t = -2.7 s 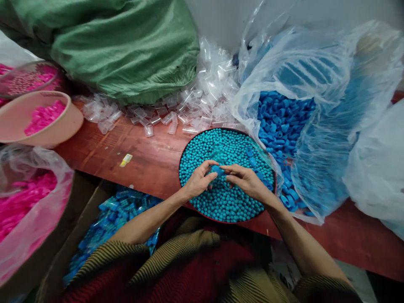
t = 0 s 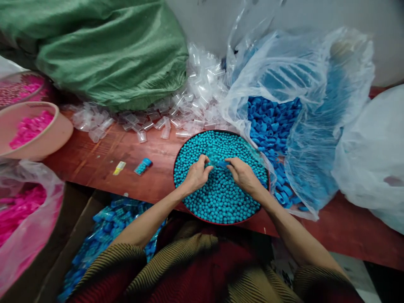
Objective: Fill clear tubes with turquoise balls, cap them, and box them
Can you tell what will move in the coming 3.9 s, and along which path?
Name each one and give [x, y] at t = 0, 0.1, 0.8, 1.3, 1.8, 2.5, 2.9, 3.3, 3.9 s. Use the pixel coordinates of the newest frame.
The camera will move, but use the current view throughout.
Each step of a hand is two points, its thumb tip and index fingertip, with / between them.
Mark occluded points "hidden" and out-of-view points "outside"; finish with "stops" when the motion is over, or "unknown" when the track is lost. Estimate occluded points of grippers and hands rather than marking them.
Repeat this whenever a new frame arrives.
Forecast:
clear tube of turquoise balls: [210, 165] [210, 164] [211, 170] [211, 175] [211, 172] [207, 180] [164, 170] stops
blue plastic cap: [222, 165] [218, 163] [215, 170] [215, 174] [215, 169] [208, 174] [169, 168] stops
blue plastic cap: hidden hidden hidden [253, 175] [253, 175] [253, 175] [251, 173] [235, 164] [222, 167]
left hand: [211, 167]/[209, 164] [213, 167]/[210, 164] [218, 175]/[217, 164] [216, 176]/[216, 170] [215, 176]/[216, 160] [212, 175]/[213, 171] [167, 169]/[166, 160] [209, 168]/[208, 159] [212, 169]/[211, 161]
right hand: [226, 167]/[221, 165] [223, 165]/[219, 163] [220, 174]/[217, 176] [220, 179]/[215, 178] [218, 171]/[215, 161] [200, 190]/[207, 167] [248, 176]/[252, 175] [232, 166]/[234, 163] [224, 169]/[221, 165]

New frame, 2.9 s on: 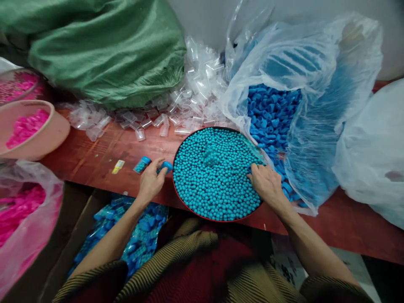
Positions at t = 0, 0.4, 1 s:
blue plastic cap: [251, 170] [235, 161] [221, 164]
left hand: [166, 167]/[165, 158] [209, 165]/[208, 156] [212, 166]/[211, 158]
right hand: [248, 173]/[252, 172] [232, 164]/[234, 160] [224, 167]/[221, 162]

